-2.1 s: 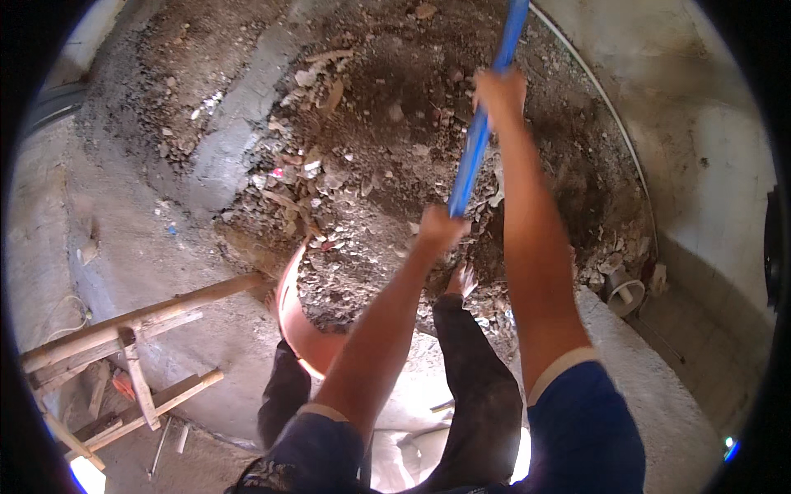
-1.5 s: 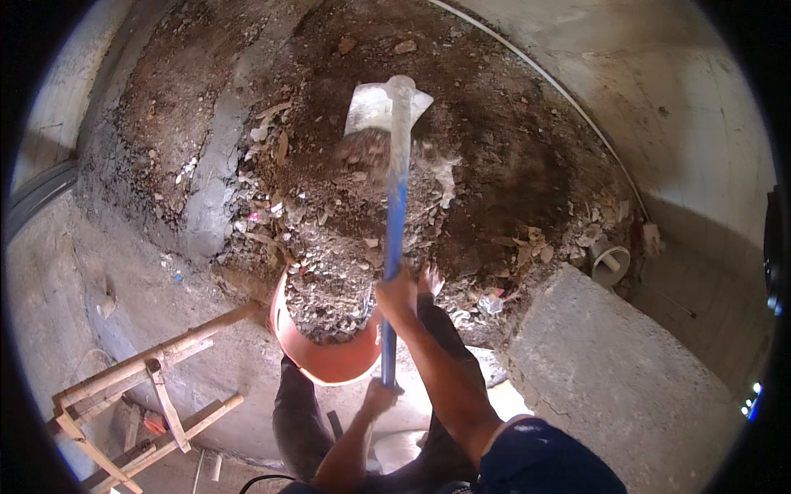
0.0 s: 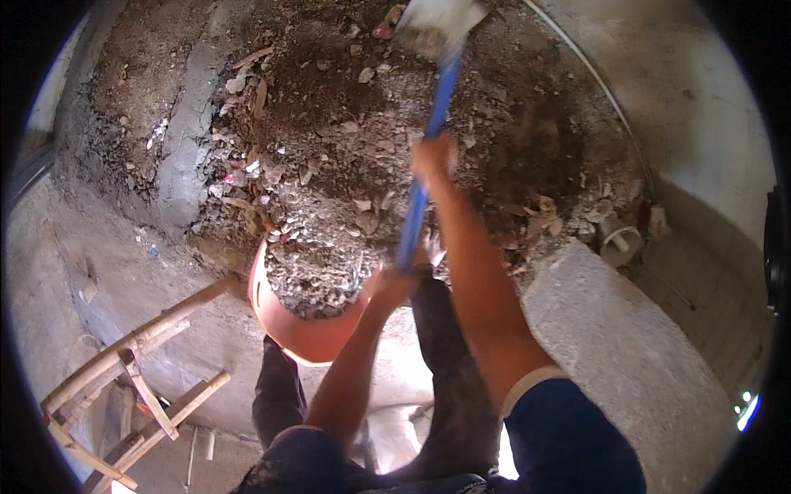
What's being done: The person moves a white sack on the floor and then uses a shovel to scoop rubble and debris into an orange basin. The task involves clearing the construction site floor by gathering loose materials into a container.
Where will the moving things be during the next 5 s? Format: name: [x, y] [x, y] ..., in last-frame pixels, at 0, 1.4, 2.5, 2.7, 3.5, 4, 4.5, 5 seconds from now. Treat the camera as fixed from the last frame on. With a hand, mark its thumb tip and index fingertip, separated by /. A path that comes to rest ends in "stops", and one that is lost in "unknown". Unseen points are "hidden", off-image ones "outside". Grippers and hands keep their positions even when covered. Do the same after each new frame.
blue-handled hoe-style shovel: [438, 121] [370, 47] [315, 49] [310, 129] [283, 110] [351, 235] [306, 117] [358, 262]
left hand: [406, 283]/[397, 279] [390, 212]/[382, 210] [375, 227]/[368, 234] [379, 280]/[379, 285] [367, 258]/[368, 264] [434, 420]/[430, 421] [376, 272]/[377, 278] [409, 442]/[403, 444]
right hand: [406, 153]/[413, 152] [357, 76]/[365, 79] [302, 87]/[311, 89] [318, 153]/[326, 151] [283, 141]/[288, 140] [357, 335]/[365, 312] [309, 144]/[316, 146] [355, 361]/[365, 345]

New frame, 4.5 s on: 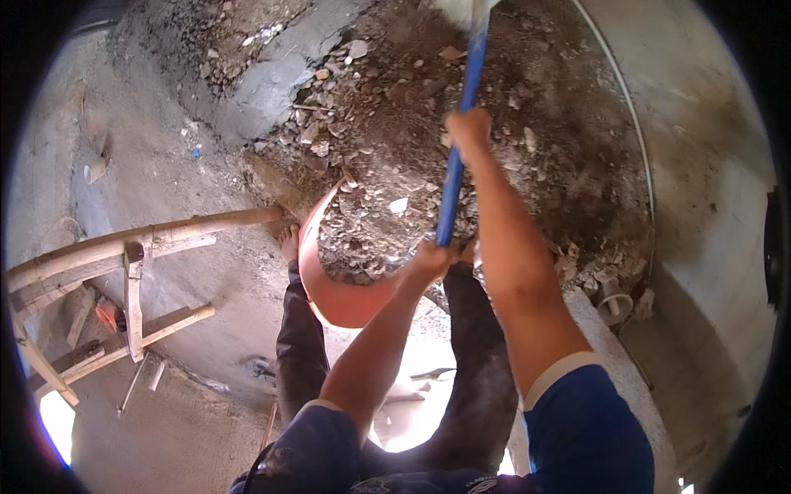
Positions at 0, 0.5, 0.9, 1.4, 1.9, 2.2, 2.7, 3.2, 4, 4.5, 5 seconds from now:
blue-handled hoe-style shovel: [470, 99] [447, 240] [586, 109] [513, 153] [466, 245] [566, 131] [521, 190] [433, 270] [437, 255] [451, 157] [469, 75]
left hand: [458, 255]/[454, 262] [411, 424]/[405, 424] [516, 229]/[507, 231] [462, 316]/[458, 318] [394, 419]/[388, 420] [482, 272]/[466, 269] [439, 353]/[429, 356] [351, 438]/[345, 439] [307, 408]/[297, 398] [407, 348]/[404, 352] [425, 294]/[425, 287]
right hand: [460, 122]/[463, 127] [423, 328]/[434, 316] [560, 116]/[566, 118] [497, 191]/[498, 191] [430, 321]/[449, 305] [539, 150]/[567, 147] [496, 208]/[516, 205] [391, 293]/[423, 280] [402, 283]/[435, 258] [433, 182]/[454, 167] [456, 110]/[477, 100]

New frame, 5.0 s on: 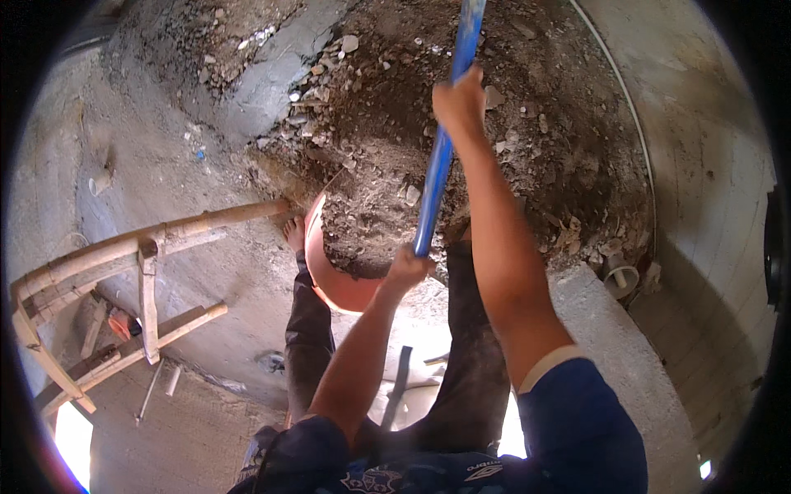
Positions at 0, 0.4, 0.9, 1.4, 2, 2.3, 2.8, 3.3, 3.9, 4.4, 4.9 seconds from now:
blue-handled hoe-style shovel: [462, 64] [440, 166] [450, 214] [389, 100] [426, 208] [411, 256] [390, 302] [582, 93] [507, 114] [433, 217] [494, 108]
left hand: [434, 271]/[434, 266] [411, 380]/[408, 383] [414, 409]/[414, 407] [463, 291]/[461, 290] [397, 412]/[392, 413] [350, 444]/[347, 443] [313, 468]/[308, 469] [483, 245]/[474, 238] [454, 289]/[451, 293] [416, 391]/[415, 399] [458, 287]/[454, 292]
right hand: [452, 95]/[470, 86] [423, 197]/[441, 185] [430, 255]/[447, 237] [395, 124]/[409, 109] [412, 227]/[428, 215] [387, 280]/[398, 276] [356, 337]/[374, 328] [551, 108]/[567, 109] [498, 132]/[518, 121] [426, 258]/[443, 239] [475, 126]/[498, 115]

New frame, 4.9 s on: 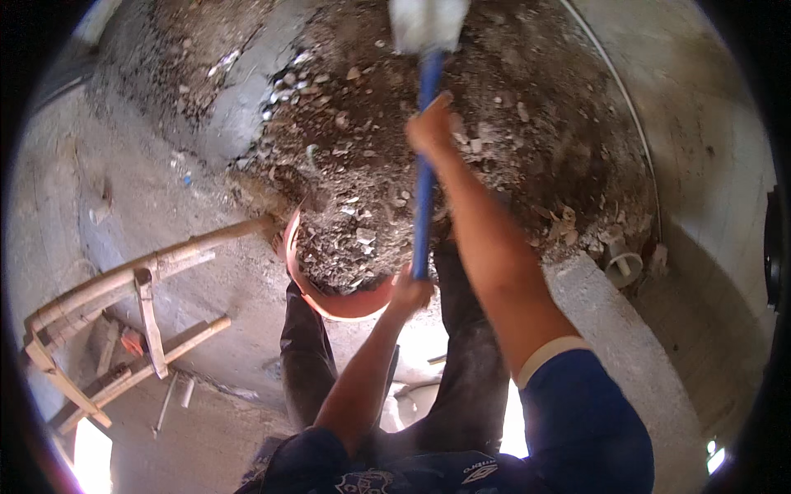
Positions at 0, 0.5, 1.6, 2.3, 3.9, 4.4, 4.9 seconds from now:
blue-handled hoe-style shovel: [428, 99] [470, 172] [430, 279] [463, 151] [361, 298] [338, 151] [342, 293]
left hand: [426, 290]/[423, 295] [430, 337]/[423, 336] [329, 439]/[324, 436] [401, 335]/[397, 333] [305, 440]/[302, 438] [381, 361]/[378, 361] [317, 458]/[315, 457]
right hand: [410, 123]/[434, 105] [455, 204]/[487, 185] [385, 298]/[403, 284] [442, 166]/[455, 160] [336, 312]/[362, 296] [330, 177]/[350, 163] [337, 294]/[354, 286]

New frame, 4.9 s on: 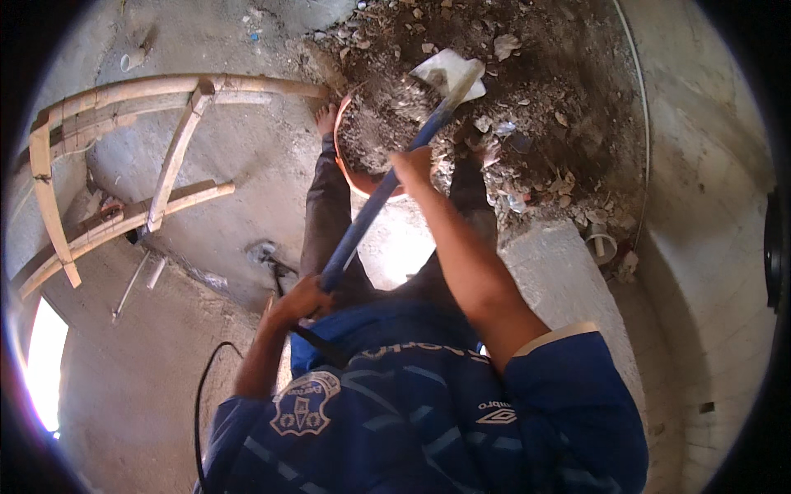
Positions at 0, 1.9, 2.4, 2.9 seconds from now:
blue-handled hoe-style shovel: [420, 140] [605, 91] stops
left hand: [330, 303]/[327, 303] [137, 407]/[134, 411] [216, 277]/[220, 271] [166, 239]/[159, 215]
right hand: [394, 152]/[407, 153] [613, 148]/[618, 139] [530, 274]/[537, 279] [417, 306]/[419, 304]

